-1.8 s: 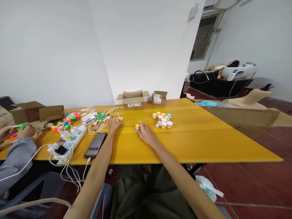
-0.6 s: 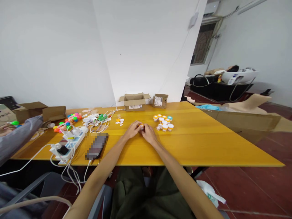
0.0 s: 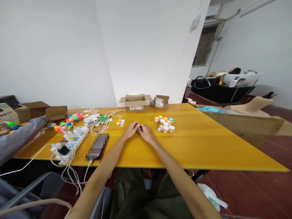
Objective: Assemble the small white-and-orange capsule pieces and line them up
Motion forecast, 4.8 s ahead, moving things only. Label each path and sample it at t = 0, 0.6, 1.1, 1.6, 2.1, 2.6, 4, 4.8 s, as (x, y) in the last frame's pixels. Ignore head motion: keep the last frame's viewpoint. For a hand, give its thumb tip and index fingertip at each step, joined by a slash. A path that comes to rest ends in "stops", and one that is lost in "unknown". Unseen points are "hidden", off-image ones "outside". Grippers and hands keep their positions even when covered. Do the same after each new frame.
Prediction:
left hand: (139, 125)/(140, 126) (139, 124)/(138, 128) (136, 120)/(137, 128) (139, 122)/(139, 128) (139, 122)/(139, 128) (140, 122)/(137, 128) (143, 131)/(140, 130) (143, 133)/(141, 129)

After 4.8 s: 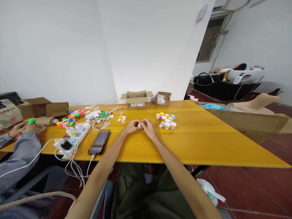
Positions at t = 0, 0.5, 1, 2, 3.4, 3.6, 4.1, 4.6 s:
clear plastic capsule cup: hidden hidden (142, 124) (143, 124) (138, 117) stops
left hand: (144, 130)/(142, 125) (143, 129)/(141, 126) (143, 129)/(140, 125) (136, 127)/(138, 124) (139, 127)/(138, 125) (139, 126)/(137, 125) (140, 123)/(138, 123) (140, 123)/(137, 124)
right hand: (140, 124)/(140, 123) (140, 125)/(137, 121) (140, 124)/(137, 123) (143, 126)/(141, 120) (137, 119)/(137, 115) (139, 120)/(138, 117) (135, 127)/(134, 123) (134, 128)/(135, 125)

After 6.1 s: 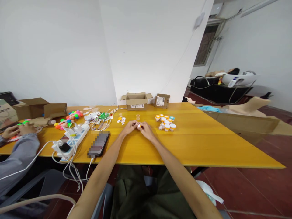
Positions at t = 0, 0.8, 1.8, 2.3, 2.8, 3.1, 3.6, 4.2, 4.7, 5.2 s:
left hand: (140, 125)/(140, 126) (139, 123)/(139, 124) (138, 122)/(135, 120) (139, 123)/(138, 120) (141, 123)/(141, 121) stops
right hand: (136, 127)/(135, 127) (138, 127)/(137, 124) (134, 131)/(134, 128) (138, 124)/(137, 124) (139, 123)/(139, 126) stops

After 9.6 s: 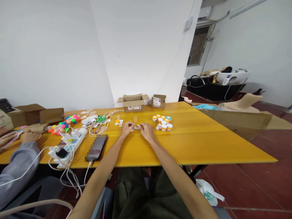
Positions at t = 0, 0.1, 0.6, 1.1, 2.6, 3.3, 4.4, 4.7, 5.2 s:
white round capsule cap: hidden hidden hidden (131, 129) (134, 127) (135, 126) (132, 122) (131, 121) (133, 124)
left hand: (134, 125)/(133, 128) (135, 126)/(134, 129) (135, 128)/(136, 128) (132, 132)/(135, 127) (138, 129)/(137, 125) (138, 128)/(137, 126) (133, 121)/(134, 123) (131, 120)/(133, 122) (132, 127)/(134, 126)

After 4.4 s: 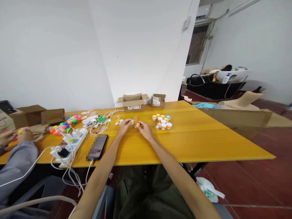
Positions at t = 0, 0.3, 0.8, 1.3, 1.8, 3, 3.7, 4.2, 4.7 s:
left hand: (133, 121)/(134, 122) (132, 120)/(133, 122) (132, 126)/(134, 125) (134, 123)/(136, 122) (137, 124)/(139, 125) (137, 126)/(138, 126) (137, 127)/(136, 127) stops

